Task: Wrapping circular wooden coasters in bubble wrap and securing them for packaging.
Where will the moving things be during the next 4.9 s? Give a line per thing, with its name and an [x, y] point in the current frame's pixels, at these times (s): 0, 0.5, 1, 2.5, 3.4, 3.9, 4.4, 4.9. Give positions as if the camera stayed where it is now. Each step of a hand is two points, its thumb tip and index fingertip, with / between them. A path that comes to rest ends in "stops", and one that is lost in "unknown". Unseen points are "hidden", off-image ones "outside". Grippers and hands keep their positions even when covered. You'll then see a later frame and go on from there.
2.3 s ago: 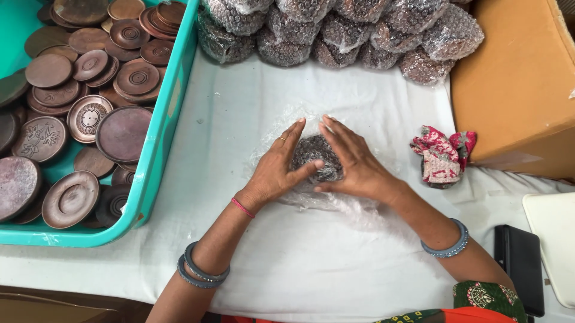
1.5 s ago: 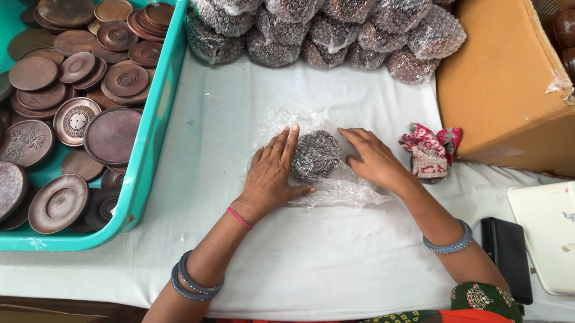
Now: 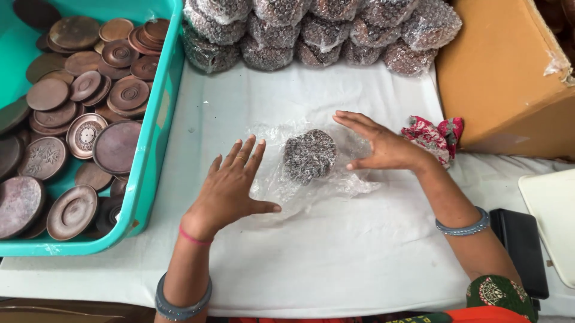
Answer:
clear bubble wrap sheet: [310, 166] [311, 167] [312, 169] [312, 148] [312, 148] [298, 147] [296, 146] [308, 146]
left hand: [280, 213]/[263, 137] [321, 182]/[293, 124] [311, 196]/[286, 120] [272, 137]/[252, 115] [314, 181]/[311, 148] [303, 204]/[310, 203] [307, 193]/[308, 188] [290, 171]/[296, 161]
right hand: [347, 173]/[335, 116] [308, 172]/[305, 122] [324, 194]/[316, 116] [355, 137]/[361, 102] [345, 167]/[338, 140] [312, 189]/[314, 133] [318, 178]/[315, 126] [352, 147]/[353, 142]

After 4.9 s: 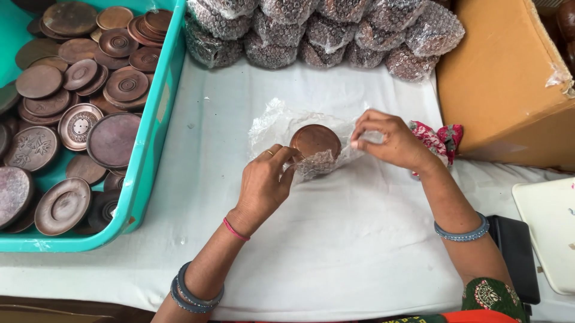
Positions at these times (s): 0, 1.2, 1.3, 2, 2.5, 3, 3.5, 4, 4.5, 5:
clear bubble wrap sheet: [310, 144] [299, 140] [300, 140] [303, 144] [312, 148] [317, 147] [317, 149] [311, 148] [303, 149] [298, 148]
left hand: [291, 168]/[297, 158] [323, 192]/[329, 166] [324, 190]/[330, 164] [314, 175]/[318, 163] [314, 169]/[319, 143] [315, 171]/[320, 145] [314, 170]/[318, 145] [315, 170]/[319, 147] [317, 175]/[313, 131] [318, 174]/[314, 146]
right hand: [353, 147]/[354, 141] [332, 128]/[338, 109] [326, 122]/[332, 96] [327, 149]/[311, 143] [355, 129]/[354, 118] [431, 96]/[423, 88] [365, 159]/[366, 100] [347, 157]/[348, 135] [339, 157]/[336, 133] [325, 178]/[319, 158]

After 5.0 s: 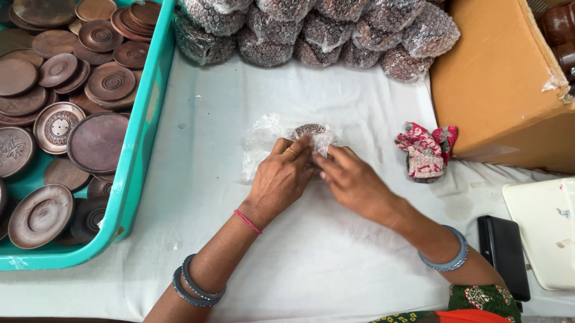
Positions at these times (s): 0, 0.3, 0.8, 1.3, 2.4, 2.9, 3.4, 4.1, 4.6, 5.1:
round wooden coaster: [311, 146] [313, 147] [308, 147] [303, 149] [305, 147] [306, 149] [309, 157] [310, 154] [312, 156] [321, 155]
clear bubble wrap sheet: [295, 145] [296, 146] [291, 145] [290, 153] [292, 148] [298, 154] [307, 160] [310, 155] [311, 157] [320, 157]
left hand: [315, 172]/[310, 144] [314, 170]/[308, 145] [307, 169]/[308, 151] [271, 139]/[275, 126] [311, 169]/[320, 164] [262, 199]/[276, 143] [308, 145]/[308, 140] [307, 151]/[302, 90] [311, 163]/[296, 124] [326, 168]/[305, 118]
right hand: [322, 175]/[316, 155] [348, 132]/[346, 126] [319, 160]/[315, 151] [314, 157]/[300, 138] [310, 162]/[300, 139] [311, 159]/[300, 145] [310, 158]/[304, 144] [312, 145]/[317, 133] [314, 144]/[317, 134] [323, 156]/[336, 118]

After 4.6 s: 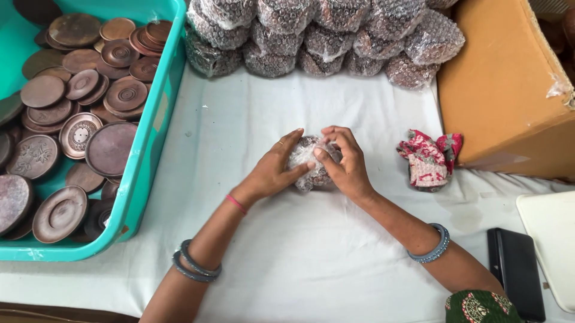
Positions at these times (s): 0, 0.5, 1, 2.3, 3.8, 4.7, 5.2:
round wooden coaster: [314, 161] [321, 160] [318, 164] [309, 156] [316, 157] [323, 161] [331, 162]
clear bubble wrap sheet: [314, 162] [321, 163] [317, 166] [309, 159] [316, 159] [324, 162] [331, 163]
left hand: [313, 168]/[300, 130] [327, 173]/[307, 124] [321, 179]/[314, 134] [310, 155]/[300, 130] [321, 169]/[320, 141] [322, 165]/[324, 138] [331, 163]/[330, 141]
right hand: [316, 150]/[320, 141] [324, 162]/[337, 125] [318, 167]/[327, 130] [313, 168]/[321, 134] [318, 153]/[320, 133] [360, 165]/[361, 151] outside

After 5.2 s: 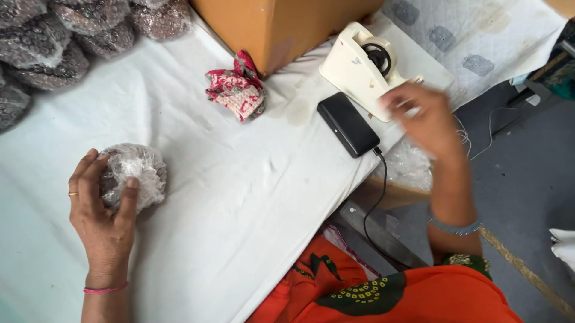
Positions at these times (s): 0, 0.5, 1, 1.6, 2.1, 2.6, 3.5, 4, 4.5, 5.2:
round wooden coaster: [133, 177] [130, 181] [130, 181] [128, 183] [113, 191] [101, 194] [105, 195] [114, 188] stops
clear bubble wrap sheet: [134, 177] [130, 181] [131, 181] [129, 183] [114, 191] [105, 194] [108, 194] [114, 188] stops
strip of clear tape: hidden [405, 74] [410, 73] [424, 93] [304, 125] [106, 178] [113, 177] [131, 176] hidden hidden
left hand: [133, 178]/[109, 160] [129, 182]/[104, 164] [129, 183]/[104, 165] [128, 185]/[101, 169] [116, 195]/[83, 173] [124, 201]/[41, 171] [119, 198]/[84, 170] [109, 193]/[80, 169] [105, 190]/[83, 169] [102, 193]/[82, 170]
right hand: [384, 103]/[381, 99] [411, 76]/[409, 76] [417, 70]/[416, 68] [425, 95]/[423, 100] [323, 127]/[320, 124] [105, 174]/[120, 178] [114, 178]/[120, 169] [132, 177]/[147, 162] [274, 125]/[273, 117] [416, 75]/[413, 75]

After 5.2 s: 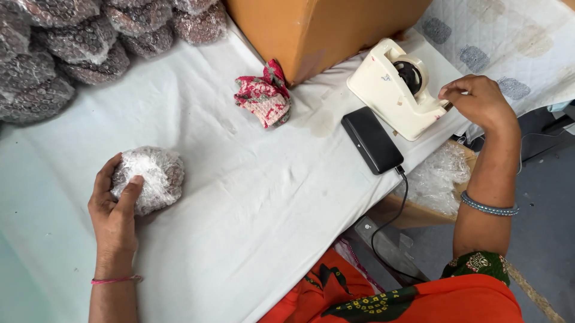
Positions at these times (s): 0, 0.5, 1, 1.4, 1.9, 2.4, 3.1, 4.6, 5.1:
round wooden coaster: [148, 179] [149, 180] [148, 181] [152, 177] [140, 182] [137, 182] [137, 178] [141, 164] [135, 172]
clear bubble wrap sheet: [148, 179] [149, 180] [148, 181] [152, 177] [140, 182] [137, 182] [137, 178] [141, 164] [136, 173]
strip of clear tape: [437, 92] [444, 85] [455, 114] [382, 127] [274, 147] [140, 170] [151, 171] hidden hidden
left hand: [139, 179]/[123, 156] [139, 180]/[123, 157] [137, 181]/[122, 160] [145, 177]/[127, 156] [132, 179]/[114, 159] [129, 180]/[113, 159] [128, 177]/[112, 158] [87, 172]/[110, 163] [115, 174]/[116, 161]
right hand: [447, 94]/[443, 94] [461, 87]/[456, 84] [454, 118]/[453, 122] unknown

